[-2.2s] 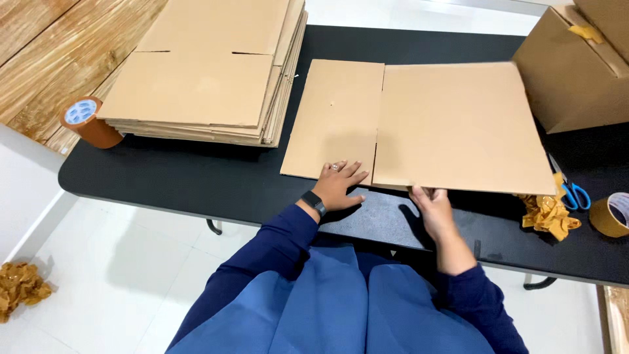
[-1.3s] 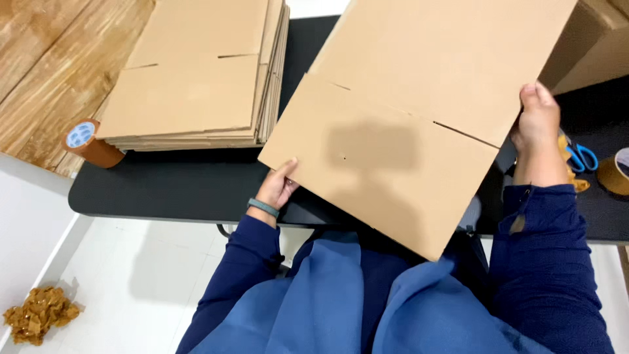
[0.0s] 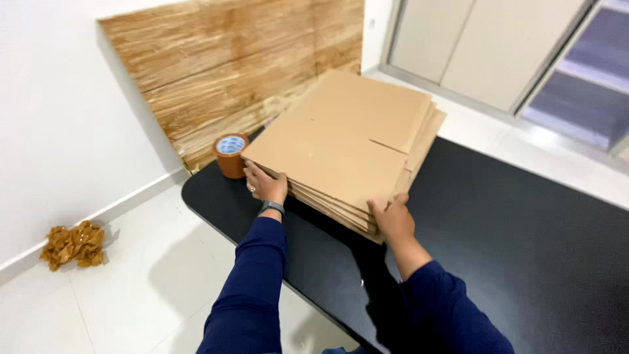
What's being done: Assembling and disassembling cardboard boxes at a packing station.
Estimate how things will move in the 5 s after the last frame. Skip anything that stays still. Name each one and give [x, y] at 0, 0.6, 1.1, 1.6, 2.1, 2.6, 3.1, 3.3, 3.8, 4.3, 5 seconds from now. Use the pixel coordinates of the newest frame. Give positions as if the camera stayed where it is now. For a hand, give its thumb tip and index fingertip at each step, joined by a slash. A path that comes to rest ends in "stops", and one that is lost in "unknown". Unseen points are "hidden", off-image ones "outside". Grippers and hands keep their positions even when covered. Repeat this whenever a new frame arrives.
cardboard box with loose flaps: outside outside outside outside outside outside outside outside outside [502, 270] [504, 249]
strip of yellow-brown packing tape: hidden hidden hidden hidden hidden hidden outside outside outside [623, 260] outside
left hand: [282, 174]/[247, 162] [449, 280]/[455, 253] outside outside outside outside outside outside [583, 291]/[557, 285] [440, 251]/[415, 216] [517, 342]/[498, 291]
right hand: [371, 198]/[396, 200] [534, 340]/[542, 330] outside outside outside outside outside outside outside outside outside

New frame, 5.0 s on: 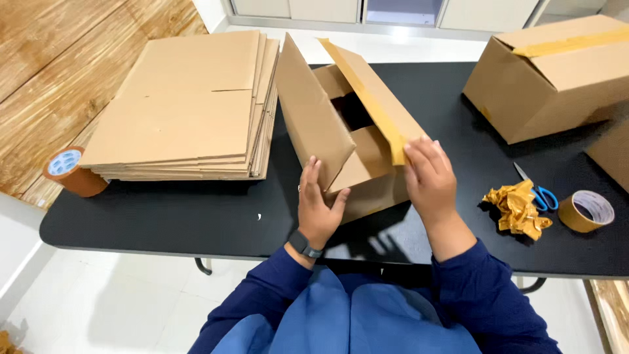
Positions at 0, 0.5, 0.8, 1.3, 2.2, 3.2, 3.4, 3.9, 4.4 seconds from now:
cardboard box with loose flaps: [349, 133] [363, 140] [366, 128] [367, 122] [365, 116] [371, 114] [381, 119] [399, 130] [403, 128]
strip of yellow-brown packing tape: [369, 98] [394, 93] [418, 96] [550, 109] [564, 203] [547, 221] stops
left hand: [348, 190]/[318, 161] [362, 194]/[324, 165] [396, 203]/[367, 161] [312, 154]/[305, 161] [308, 169]/[284, 147] [315, 166]/[306, 160] [367, 198]/[357, 186] [360, 160]/[316, 125] [336, 155]/[332, 160]
right hand: [405, 158]/[405, 149] [397, 154]/[392, 143] [428, 153]/[426, 143] [610, 194]/outside [511, 217]/[526, 212] [480, 170]/[499, 148] [393, 192]/[440, 137] [457, 164]/[469, 151] [436, 140]/[439, 122]

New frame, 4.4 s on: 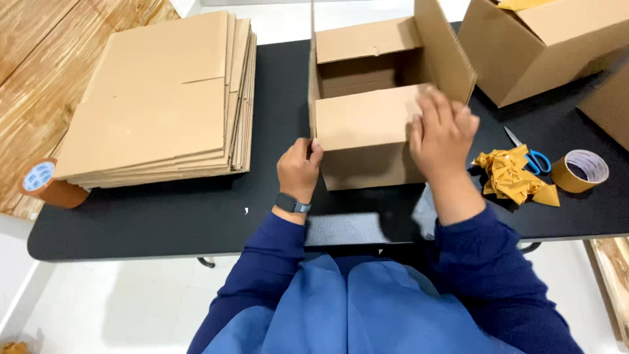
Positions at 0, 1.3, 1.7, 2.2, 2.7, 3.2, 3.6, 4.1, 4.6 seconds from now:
cardboard box with loose flaps: [378, 108] [392, 103] [365, 98] [355, 80] [333, 89] [324, 107] [322, 108] [329, 107] [348, 90]
strip of yellow-brown packing tape: hidden hidden hidden hidden hidden [378, 194] [376, 197] [380, 199] [435, 164]
left hand: [315, 142]/[312, 148] [332, 149]/[306, 122] [318, 141]/[285, 119] [331, 155]/[270, 134] [262, 133]/[250, 138] [356, 170]/[348, 148] [333, 187]/[334, 160] [344, 160]/[330, 160] [274, 142]/[278, 146]
right hand: [417, 117]/[418, 97] [392, 115]/[411, 83] [502, 108]/[480, 91] [436, 148]/[409, 127] [419, 137]/[430, 120] [379, 126]/[372, 113] [367, 123]/[365, 81] [421, 135]/[444, 100] [415, 169]/[421, 154]

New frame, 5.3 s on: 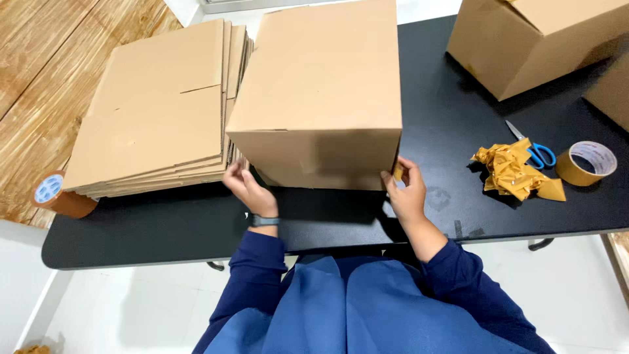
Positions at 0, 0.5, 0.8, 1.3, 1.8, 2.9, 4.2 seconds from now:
cardboard box with loose flaps: [319, 98] [311, 98] [321, 95] [333, 85] [349, 86] [348, 91] [344, 98]
strip of yellow-brown packing tape: [398, 171] [379, 177] [407, 148] [489, 128] [434, 162] [497, 137] [544, 168]
left hand: [243, 171]/[236, 165] [373, 156]/[368, 127] [350, 150]/[346, 122] [323, 140]/[320, 116] [301, 119]/[288, 108] [357, 131]/[349, 96] [349, 140]/[343, 96]
right hand: [381, 173]/[398, 159] [375, 182]/[380, 182] [428, 166]/[430, 165] [545, 181]/[557, 169] [447, 152]/[474, 152] [495, 142]/[508, 144] [504, 165]/[506, 164]

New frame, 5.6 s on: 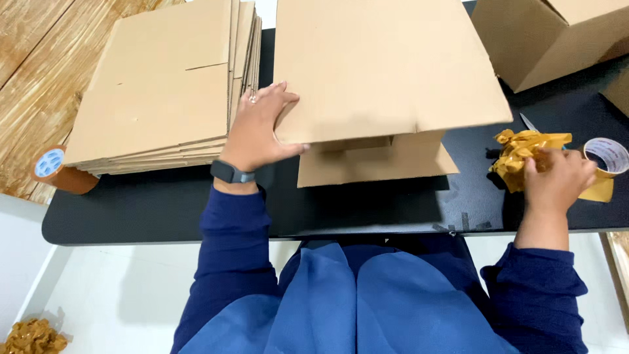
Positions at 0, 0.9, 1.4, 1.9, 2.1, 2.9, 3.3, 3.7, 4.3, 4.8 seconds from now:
cardboard box with loose flaps: [378, 84] [377, 89] [365, 83] [369, 79] [375, 73] [361, 68] [346, 65] [348, 52] [413, 78] [349, 79]
strip of yellow-brown packing tape: [565, 162] [566, 181] stops
left hand: [308, 150]/[297, 100] [305, 152]/[299, 102] [304, 134]/[291, 82] [313, 141]/[284, 128] [322, 158]/[286, 128] [376, 179]/[332, 147] [375, 175]/[336, 143] [377, 173]/[338, 142] [373, 181]/[344, 134] [312, 158]/[302, 143]
right hand: [529, 158]/[541, 150] [394, 139]/[449, 114] [444, 151]/[441, 135] [441, 147]/[442, 140] [445, 139]/[448, 140] [380, 141]/[385, 123] [371, 135]/[374, 114] [369, 129]/[370, 110] [358, 171]/[360, 165] [429, 138]/[474, 113]

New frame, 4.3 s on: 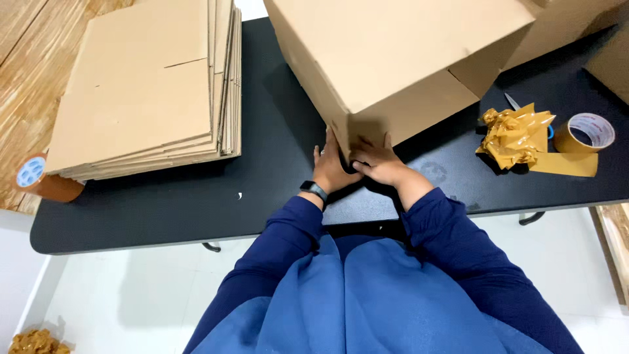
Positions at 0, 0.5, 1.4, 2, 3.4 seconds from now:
cardboard box with loose flaps: [398, 64] [334, 69] [342, 67] [325, 75] [108, 87]
left hand: [364, 171]/[332, 126] [302, 152]/[291, 137] [309, 117]/[291, 107] [299, 113]/[279, 103] [100, 156]/[64, 172]
right hand: [349, 162]/[350, 155] [417, 124]/[461, 96] [450, 111]/[478, 101] [375, 136]/[372, 128] [200, 135]/[213, 113]

